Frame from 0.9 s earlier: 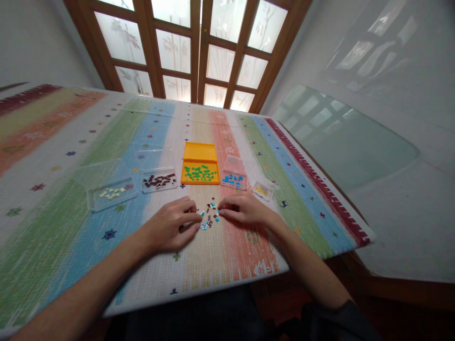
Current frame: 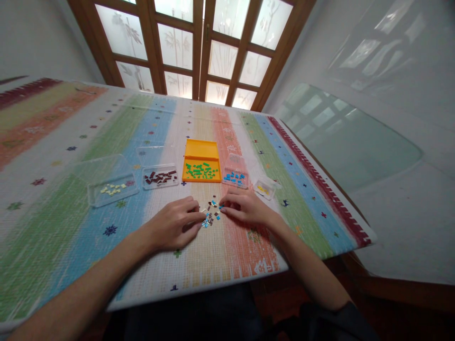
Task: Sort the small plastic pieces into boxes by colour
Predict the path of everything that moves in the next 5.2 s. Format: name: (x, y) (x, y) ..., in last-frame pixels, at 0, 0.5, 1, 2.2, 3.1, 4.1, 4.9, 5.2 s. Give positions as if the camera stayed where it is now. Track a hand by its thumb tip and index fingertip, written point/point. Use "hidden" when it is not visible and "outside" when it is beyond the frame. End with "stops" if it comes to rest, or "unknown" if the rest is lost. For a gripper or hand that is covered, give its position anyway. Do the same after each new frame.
small blue plastic piece: (221, 208) (222, 209) hidden (237, 177) (240, 176) hidden hidden hidden
left hand: (200, 222)/(206, 226) (194, 217)/(198, 214) (196, 212)/(196, 213) (193, 207)/(189, 214) (192, 206)/(188, 213) (190, 206)/(195, 205) (193, 207)/(193, 210) (193, 206)/(193, 210)
right hand: (223, 209)/(221, 208) (221, 210)/(218, 209) (223, 207)/(221, 210) (241, 176)/(237, 177) (236, 178)/(233, 180) (222, 199)/(216, 201) (218, 204)/(214, 206) (219, 203)/(214, 204)

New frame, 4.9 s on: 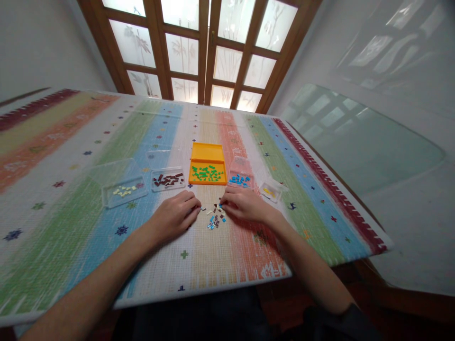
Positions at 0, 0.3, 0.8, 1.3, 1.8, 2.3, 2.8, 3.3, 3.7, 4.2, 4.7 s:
left hand: (199, 209)/(199, 212) (200, 208)/(199, 212) (199, 209)/(199, 212) (200, 209)/(199, 213) (202, 207)/(202, 210) (206, 201)/(208, 205) (203, 204)/(208, 206) (198, 199)/(202, 203) (196, 201)/(199, 204) stops
right hand: (223, 206)/(220, 208) (225, 205)/(220, 206) (223, 204)/(221, 208) (225, 206)/(220, 207) (224, 207)/(221, 208) (223, 205)/(219, 207) (216, 203)/(211, 204) (215, 203)/(207, 204) (216, 202)/(214, 202) (222, 202)/(221, 200) (223, 203)/(223, 202)

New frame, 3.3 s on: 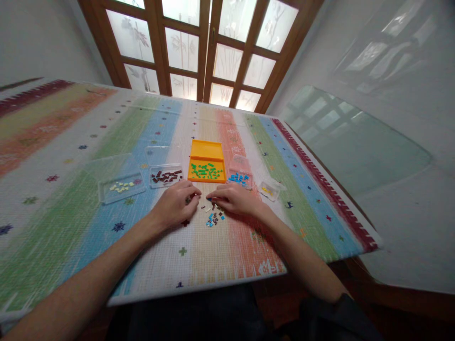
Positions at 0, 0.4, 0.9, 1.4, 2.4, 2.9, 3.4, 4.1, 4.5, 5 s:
small blue plastic piece: hidden hidden hidden (221, 201) (224, 201) (225, 198) (235, 191) (249, 180) (250, 179) hidden
left hand: (197, 196)/(201, 200) (195, 199)/(198, 202) (194, 199)/(196, 202) (195, 200)/(197, 203) (195, 200)/(197, 204) (195, 201)/(197, 205) (196, 201)/(197, 205) (196, 202)/(198, 205) (197, 202)/(198, 205) (200, 206)/(202, 209)
right hand: (213, 200)/(206, 201) (215, 199)/(213, 200) (221, 200)/(220, 198) (222, 201)/(222, 200) (227, 203)/(225, 201) (226, 203)/(225, 200) (236, 192)/(235, 190) (248, 181)/(249, 180) (252, 180)/(249, 181) (234, 193)/(231, 195)

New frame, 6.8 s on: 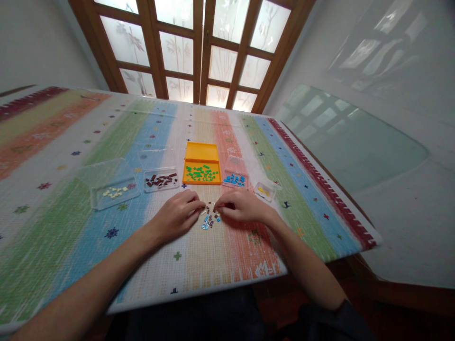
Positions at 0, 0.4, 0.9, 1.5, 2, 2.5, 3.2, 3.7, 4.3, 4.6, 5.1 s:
left hand: (201, 209)/(206, 211) (202, 213)/(208, 215) (211, 227)/(213, 218) (204, 208)/(207, 205) (208, 209)/(212, 209) (209, 211)/(213, 214) (207, 210)/(213, 205) (207, 209)/(211, 208) (207, 209)/(208, 209) (208, 206)/(207, 212) (197, 205)/(200, 210)
right hand: (223, 210)/(213, 214) (222, 212)/(211, 215) (225, 215)/(214, 221) (223, 208)/(209, 210) (226, 197)/(218, 201) (224, 200)/(217, 203) (225, 200)/(221, 202) (222, 202)/(216, 203) stops

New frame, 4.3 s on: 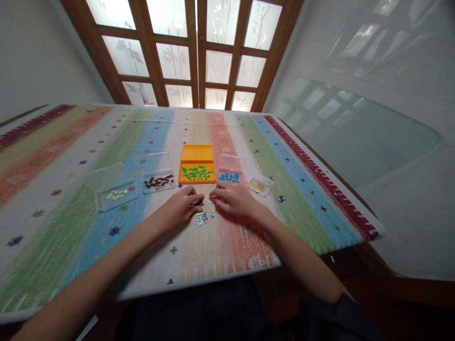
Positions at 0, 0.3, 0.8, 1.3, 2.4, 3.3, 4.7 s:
left hand: (202, 206)/(204, 206) (203, 204)/(202, 210) (193, 203)/(196, 208) (189, 204)/(195, 206) (192, 199)/(193, 204) (185, 202)/(191, 205) (183, 209)/(190, 213)

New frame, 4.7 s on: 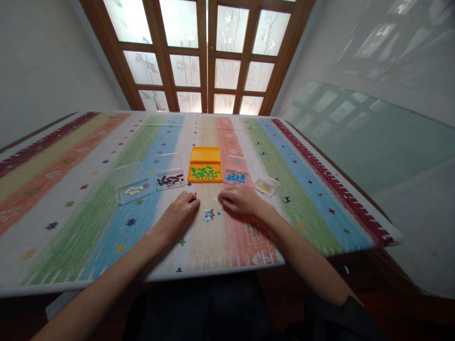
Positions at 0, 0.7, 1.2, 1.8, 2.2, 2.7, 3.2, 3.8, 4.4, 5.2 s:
bunch of small brown plastic pieces: hidden hidden hidden (190, 193) (168, 173) (178, 178) (174, 177) (171, 177) stops
left hand: (192, 205)/(199, 209) (196, 205)/(198, 210) (196, 203)/(199, 207) (184, 192)/(189, 194) (165, 173)/(169, 175) (175, 177)/(179, 180) (172, 175)/(177, 177) (170, 174)/(174, 176) (165, 176)/(172, 176) (162, 177)/(170, 176)

